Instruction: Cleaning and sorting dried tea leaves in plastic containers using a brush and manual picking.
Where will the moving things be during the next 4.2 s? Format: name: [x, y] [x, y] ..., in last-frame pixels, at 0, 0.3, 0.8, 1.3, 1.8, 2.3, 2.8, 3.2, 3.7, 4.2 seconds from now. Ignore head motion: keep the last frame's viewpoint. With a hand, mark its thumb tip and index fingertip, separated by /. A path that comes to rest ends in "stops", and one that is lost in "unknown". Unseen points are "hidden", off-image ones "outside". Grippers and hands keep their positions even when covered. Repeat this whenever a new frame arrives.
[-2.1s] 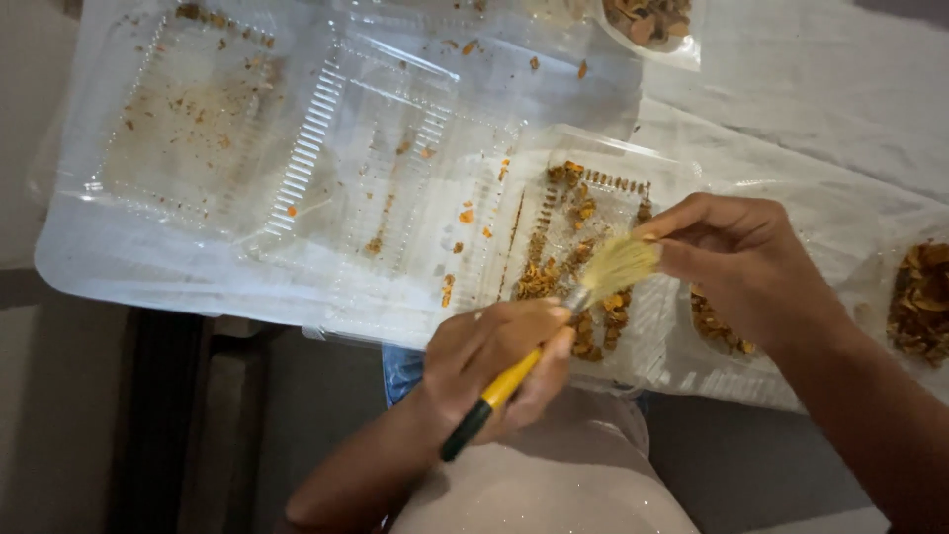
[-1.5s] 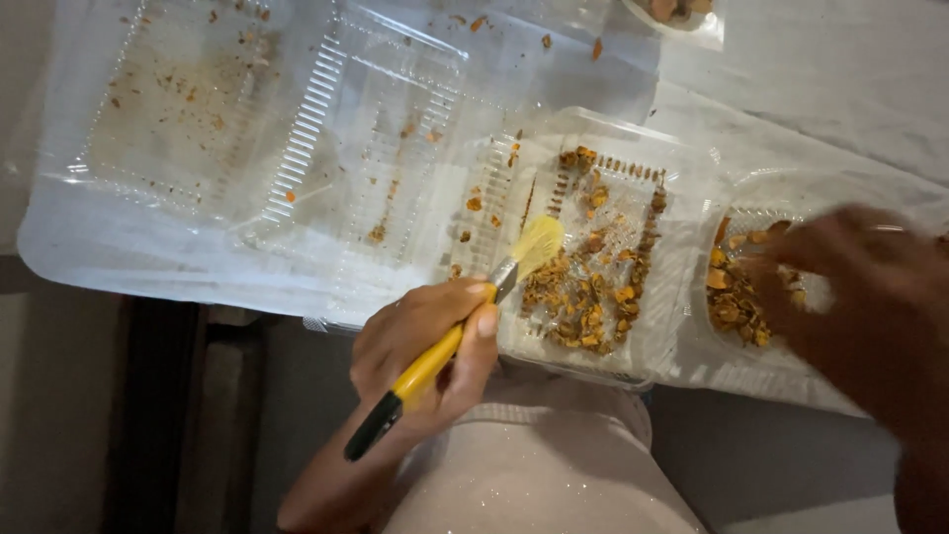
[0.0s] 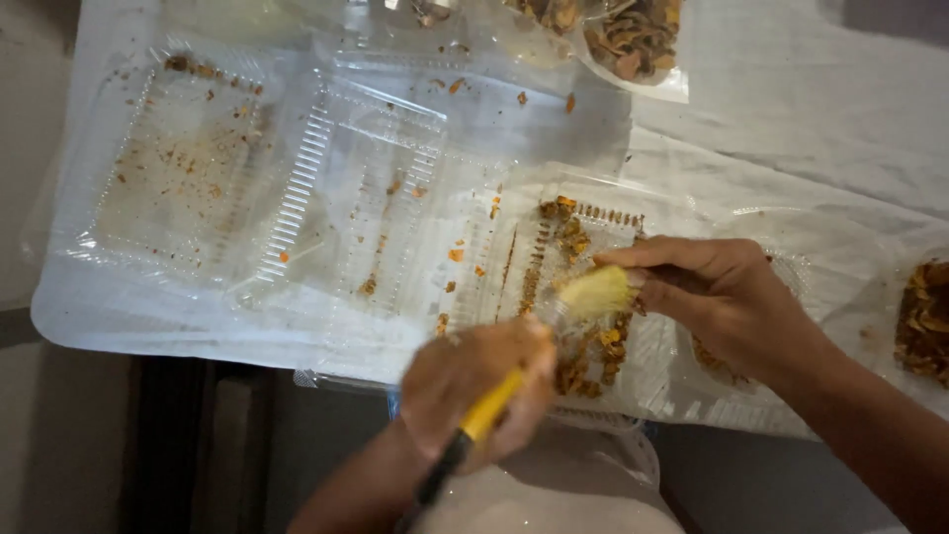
yellow paintbrush with black tip: [516, 381] [510, 372] [437, 379] [450, 354] [442, 361] [430, 326] [530, 300] [529, 345] [495, 305] [499, 232]
pinch of dried leaves: hidden hidden hidden hidden hidden hidden [620, 256] [647, 278] hidden hidden
left hand: [543, 379]/[537, 371] [532, 368]/[529, 366] [468, 354]/[458, 328] [472, 335]/[466, 315] [470, 339]/[460, 317] [449, 308]/[438, 290] [529, 310]/[529, 285] [537, 334]/[522, 358] [524, 312]/[524, 268] [526, 232]/[515, 199]
right hand: [632, 294]/[601, 271] [649, 302]/[619, 280] [760, 315]/[757, 296] [552, 350]/[535, 219] [585, 344]/[542, 321] [574, 396]/[549, 335] [632, 263]/[606, 254] [664, 277]/[635, 269] [752, 351]/[736, 315] [711, 298]/[707, 265]

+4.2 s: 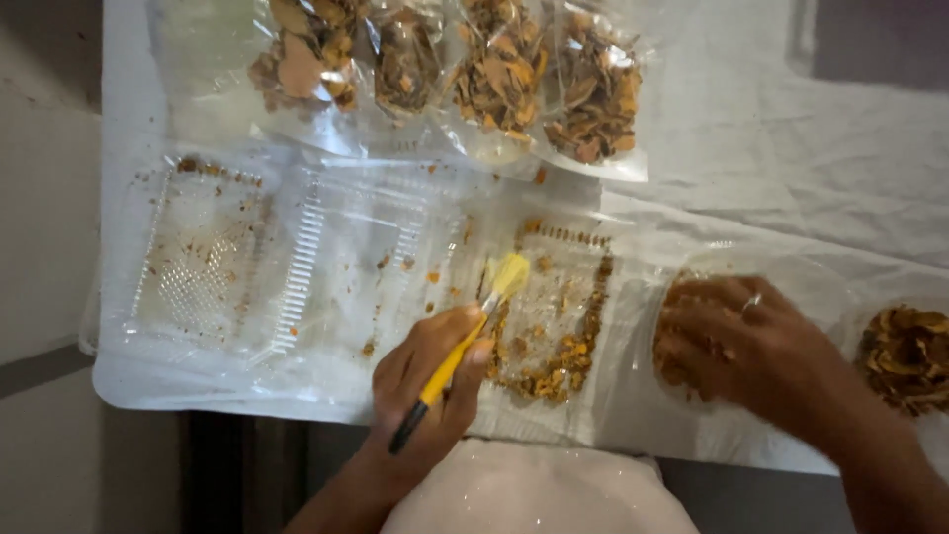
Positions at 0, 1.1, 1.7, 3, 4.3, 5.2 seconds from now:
yellow paintbrush with black tip: [461, 350] [435, 345] [429, 335] [417, 371] [414, 398] [437, 341]
clear plastic clamshell container with leaf bits: [552, 311] [552, 311] [532, 289] [536, 318] stops
left hand: [482, 352]/[476, 315] [451, 345]/[446, 308] [447, 333]/[443, 303] [439, 365]/[436, 337] [436, 391]/[432, 355] [456, 341]/[449, 309]
right hand: [672, 358]/[668, 329] [583, 401]/[531, 381] [599, 405]/[583, 396] [607, 428]/[594, 392] [582, 297]/[561, 271] [686, 335]/[689, 305]

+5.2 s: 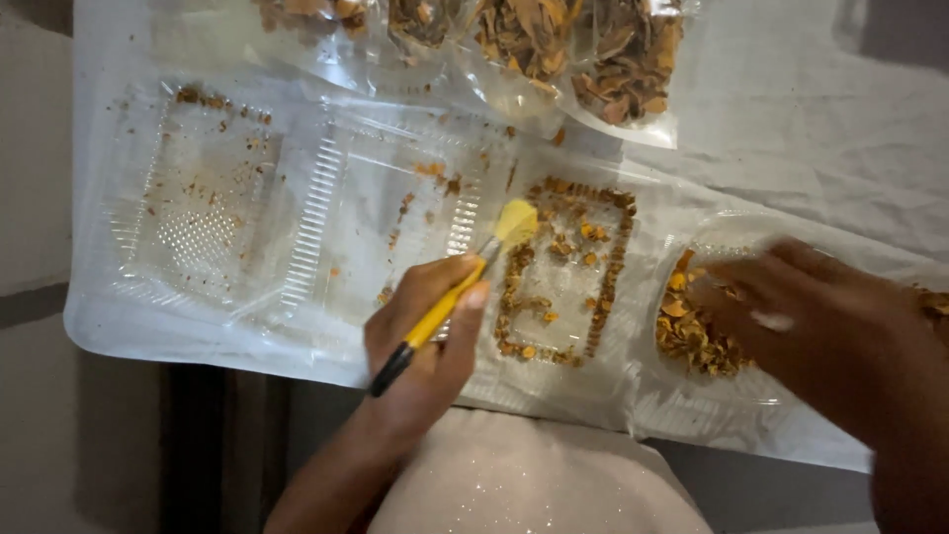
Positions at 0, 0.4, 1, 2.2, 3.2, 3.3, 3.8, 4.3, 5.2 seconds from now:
yellow paintbrush with black tip: [454, 297] [416, 304] [437, 332] [415, 323] [470, 333] [466, 367] [437, 316] [392, 287] [452, 343]
left hand: [473, 298]/[467, 265] [419, 315]/[419, 278] [438, 343]/[442, 307] [438, 315]/[432, 291] [502, 323]/[504, 306] [498, 342]/[505, 316] [462, 303]/[460, 281] [403, 279]/[405, 261] [484, 333]/[488, 316]
right hand: [702, 308]/[708, 278] [540, 293]/[535, 220] [624, 275]/[611, 266] [648, 286]/[643, 239] [643, 291]/[623, 268] [642, 295]/[623, 272] [685, 342]/[705, 313] [505, 354]/[522, 293] [632, 283]/[620, 280]

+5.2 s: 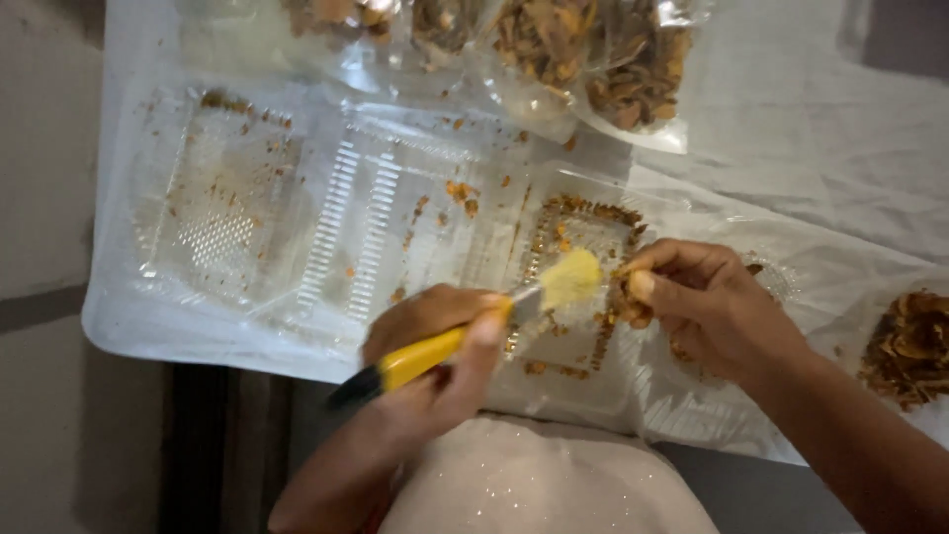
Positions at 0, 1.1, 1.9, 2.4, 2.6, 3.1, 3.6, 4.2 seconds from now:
yellow paintbrush with black tip: [466, 335] [462, 314] [593, 311] [611, 346] [560, 347] [551, 290] [587, 298] [552, 322]
left hand: [497, 325]/[501, 309] [489, 305]/[487, 286] [629, 326]/[620, 308] [641, 363]/[624, 353] [579, 355]/[568, 356] [570, 303]/[549, 308] [614, 329]/[621, 309] [570, 340]/[562, 331]
right hand: [639, 282]/[627, 279] [630, 418]/[607, 378] [645, 427]/[617, 412] [636, 433]/[618, 417] [630, 437]/[616, 417] [625, 435]/[611, 414] stops

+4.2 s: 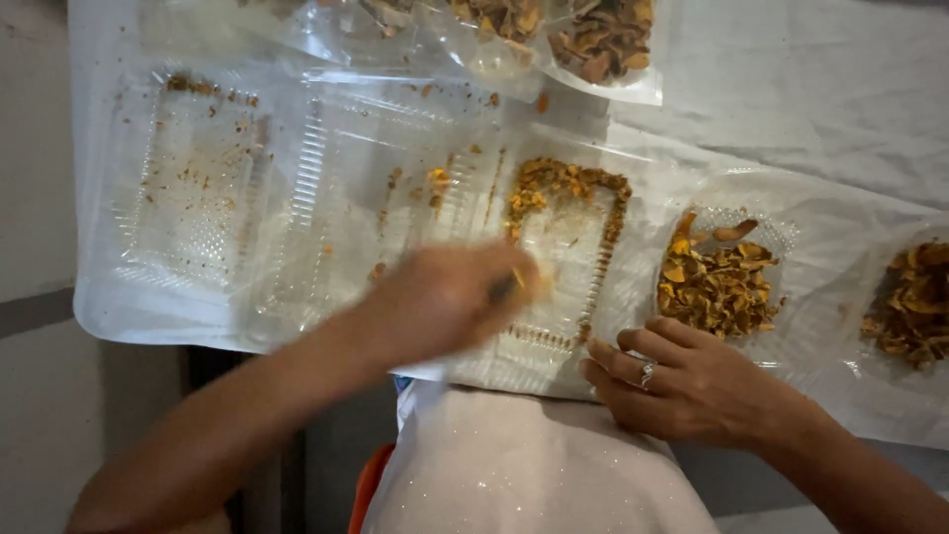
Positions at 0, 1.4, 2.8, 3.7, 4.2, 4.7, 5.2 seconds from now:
yellow paintbrush with black tip: [519, 282] [351, 277] [412, 273] [420, 300] [393, 290] [419, 280] [413, 270]
pinch of dried leaves: hidden hidden [593, 236] [633, 275] hidden hidden hidden
left hand: [538, 298]/[531, 291] [379, 270]/[387, 250] [445, 265]/[453, 250] [452, 288]/[446, 264] [416, 274]/[413, 253] [438, 270]/[441, 257] [429, 264]/[433, 252]
right hand: [601, 397]/[589, 380] [511, 201]/[522, 161] [604, 257]/[591, 244] [646, 277]/[632, 282] [725, 265]/[717, 228] [564, 249]/[574, 195] [544, 237]/[535, 149]

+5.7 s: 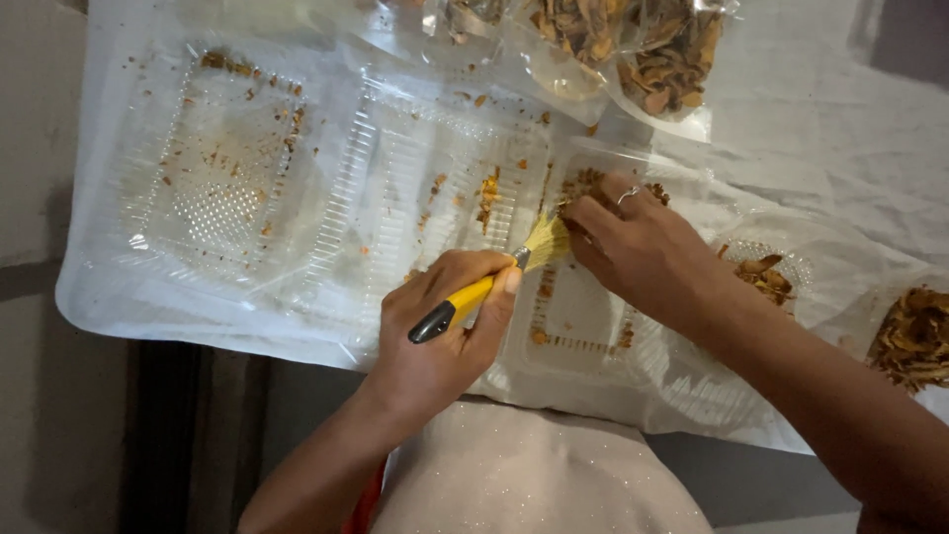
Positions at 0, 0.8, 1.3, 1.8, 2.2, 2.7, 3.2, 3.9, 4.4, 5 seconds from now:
yellow paintbrush with black tip: [489, 282] [484, 283] [485, 281] [473, 297] [537, 303] [557, 309] [462, 297] [490, 344] [540, 339] [596, 316]
pinch of dried leaves: hidden hidden hidden [576, 230] [665, 267] [674, 272] hidden hidden hidden hidden
left hand: [507, 278]/[507, 268] [504, 274]/[505, 263] [507, 276]/[506, 264] [497, 288]/[498, 274] [561, 305]/[565, 292] [574, 311]/[572, 306] [490, 286]/[484, 265] [524, 331]/[520, 313] [567, 333]/[559, 323] [622, 331]/[618, 308]
right hand: [571, 232]/[570, 211] [581, 249]/[573, 181] [565, 250]/[564, 227] [602, 247]/[590, 238] [676, 264]/[661, 252] [675, 272]/[662, 254] [777, 330]/[769, 309] [768, 306]/[771, 288] [662, 263]/[611, 192] [643, 410]/[641, 344]

